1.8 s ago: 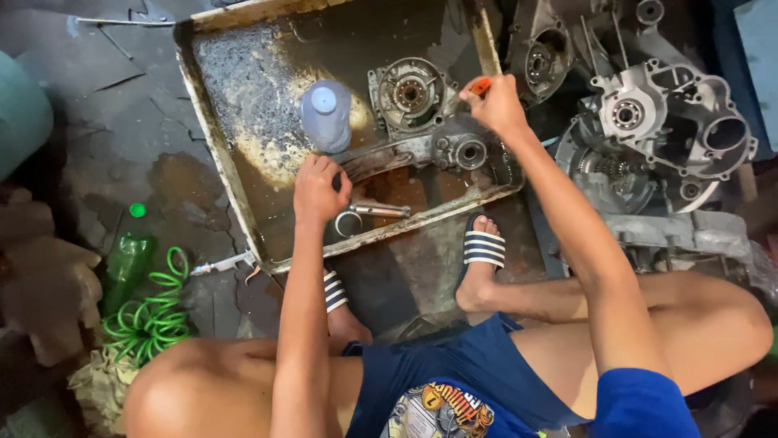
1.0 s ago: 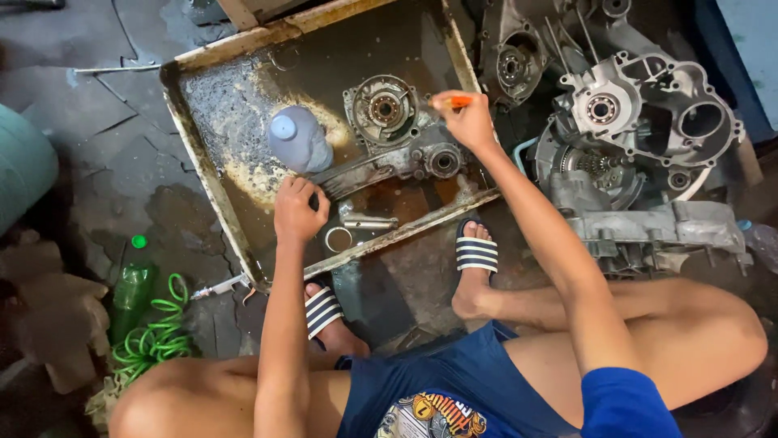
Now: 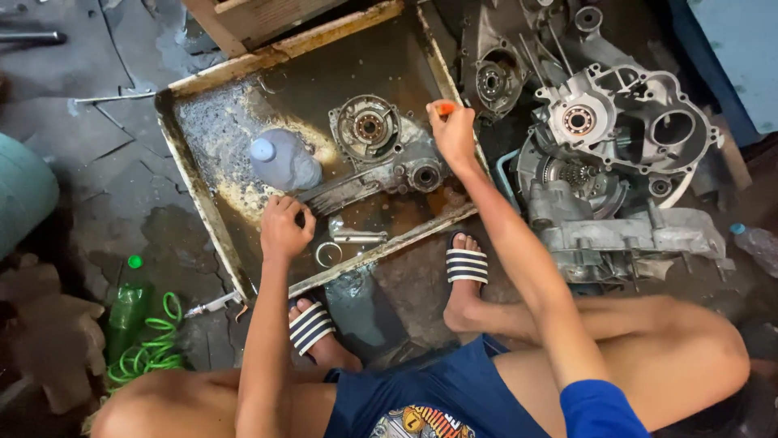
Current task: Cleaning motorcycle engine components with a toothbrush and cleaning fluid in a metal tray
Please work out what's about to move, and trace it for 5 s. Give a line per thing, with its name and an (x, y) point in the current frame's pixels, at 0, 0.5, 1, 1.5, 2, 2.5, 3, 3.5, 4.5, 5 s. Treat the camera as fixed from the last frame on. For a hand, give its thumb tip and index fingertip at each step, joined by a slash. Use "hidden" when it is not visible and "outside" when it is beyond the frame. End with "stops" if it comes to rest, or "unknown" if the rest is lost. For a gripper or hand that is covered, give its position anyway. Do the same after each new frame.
small brush with orange-tipped handle: (436, 112) (440, 104) (436, 100) (446, 105) (462, 118) (451, 194) (398, 241) (394, 221) (363, 229) (341, 220)
left hand: (308, 212)/(305, 213) (307, 212)/(305, 212) (308, 213)/(306, 211) (308, 216)/(306, 215) (308, 215)/(307, 214) (306, 213)/(304, 213) (308, 205)/(301, 211) (310, 206)/(301, 212) (299, 210)/(297, 204) (280, 237)/(273, 232)
right hand: (426, 105)/(427, 107) (433, 95)/(433, 97) (431, 93)/(433, 102) (438, 100)/(443, 109) (457, 115)/(461, 124) (449, 186)/(447, 183) (395, 240)/(396, 231) (386, 212)/(383, 211) (369, 229)/(361, 223) (346, 215)/(337, 213)

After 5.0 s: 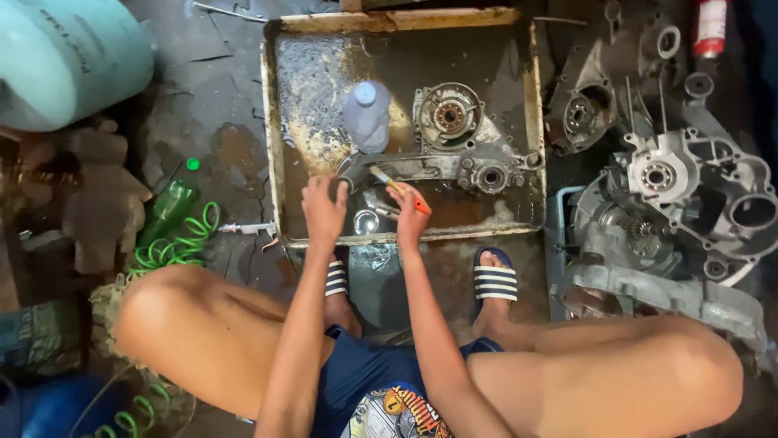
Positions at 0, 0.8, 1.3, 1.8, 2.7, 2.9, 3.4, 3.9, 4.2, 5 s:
small brush with orange-tipped handle: (400, 191) (402, 186) (402, 180) (401, 179) (404, 181) (421, 194) (406, 207) (406, 196) (402, 198) (396, 199)
right hand: (407, 188)/(398, 184) (412, 174)/(393, 179) (414, 170)/(397, 175) (398, 167)/(390, 172) (398, 166)/(399, 181) (418, 177)/(413, 185) (415, 198)/(410, 200) (404, 178)/(399, 190) (402, 180)/(396, 189) (400, 183)/(395, 197)

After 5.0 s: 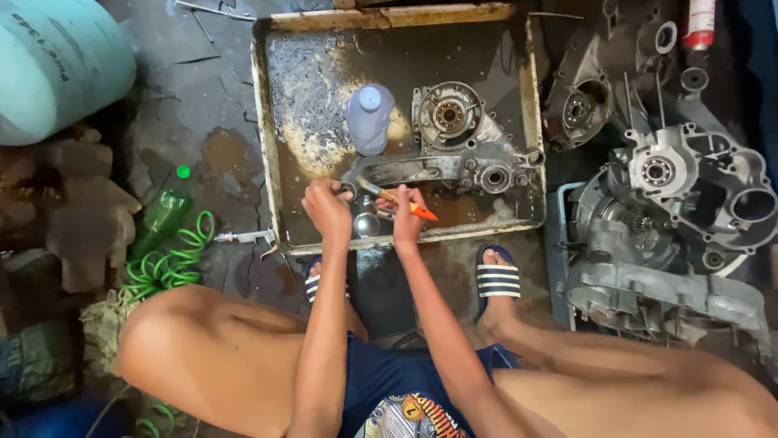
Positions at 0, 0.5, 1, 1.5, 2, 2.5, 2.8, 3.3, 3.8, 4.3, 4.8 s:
small brush with orange-tipped handle: (397, 201) (397, 207) (402, 203) (394, 225) (425, 216) (419, 206) (422, 202) (390, 208) (405, 202) (397, 206) (395, 209)
right hand: (401, 184)/(396, 198) (399, 191)/(393, 202) (405, 188)/(399, 200) (389, 205)/(382, 217) (431, 204)/(426, 214) (425, 194)/(418, 200) (429, 191)/(421, 199) (390, 194)/(387, 205) (411, 190)/(404, 200) (396, 193)/(395, 195) (394, 197)/(380, 211)

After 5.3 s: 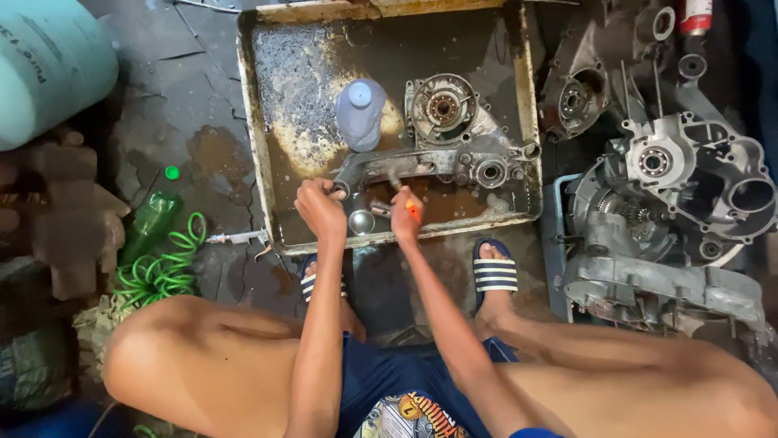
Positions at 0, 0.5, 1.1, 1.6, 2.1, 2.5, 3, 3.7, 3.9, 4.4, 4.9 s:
small brush with orange-tipped handle: (404, 196) (420, 192) (411, 198) (414, 198) (414, 195) (417, 190) (407, 188) (394, 183) (397, 178) (384, 169) (370, 156)
right hand: (404, 187)/(391, 201) (422, 178)/(413, 196) (410, 183)/(410, 200) (411, 187)/(404, 200) (411, 183)/(408, 192) (412, 183)/(404, 193) (399, 186)/(393, 194) (388, 178)/(382, 194) (395, 171)/(388, 187) (376, 164)/(376, 184) (362, 152)/(374, 170)

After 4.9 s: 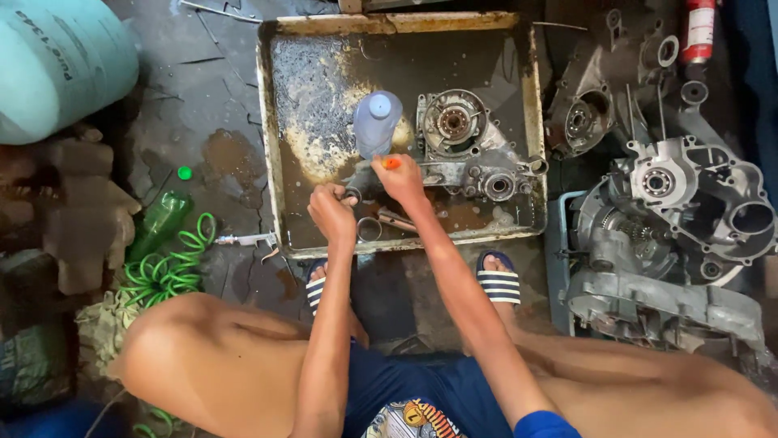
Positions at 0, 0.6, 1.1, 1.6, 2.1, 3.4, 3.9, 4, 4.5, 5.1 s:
small brush with orange-tipped handle: (382, 164) (376, 166) (389, 166) (394, 170) (402, 164) (424, 160) (429, 192) (428, 207) (404, 218) (397, 211)
right hand: (374, 160)/(384, 178) (363, 158)/(380, 177) (383, 161)/(387, 175) (390, 160)/(390, 178) (395, 157)/(398, 173) (414, 155)/(418, 171) (425, 185)/(417, 204) (431, 199)/(420, 216) (401, 212)/(393, 219) (397, 204)/(386, 221)

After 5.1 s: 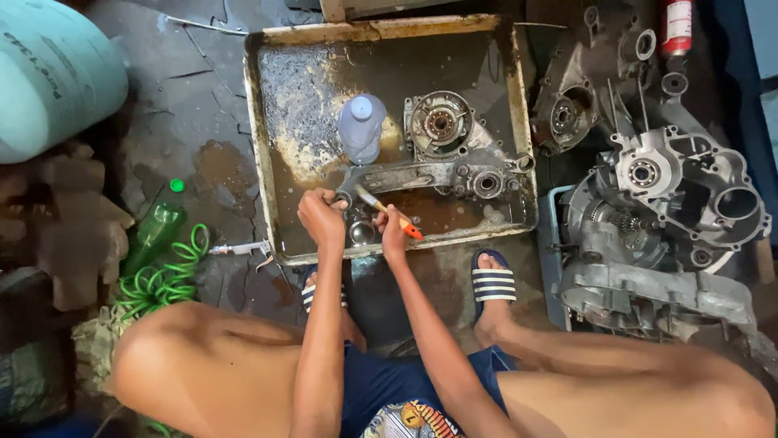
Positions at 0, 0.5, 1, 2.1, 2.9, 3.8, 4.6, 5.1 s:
small brush with orange-tipped handle: (389, 213) (387, 180) (394, 185) (386, 226) (396, 232) (398, 215) (415, 211) (427, 204)
right hand: (389, 206)/(379, 223) (383, 176)/(385, 196) (386, 189)/(387, 182) (383, 217)/(377, 236) (392, 227)/(385, 233) (396, 206)/(387, 222) (415, 200)/(401, 212) (424, 191)/(412, 201)

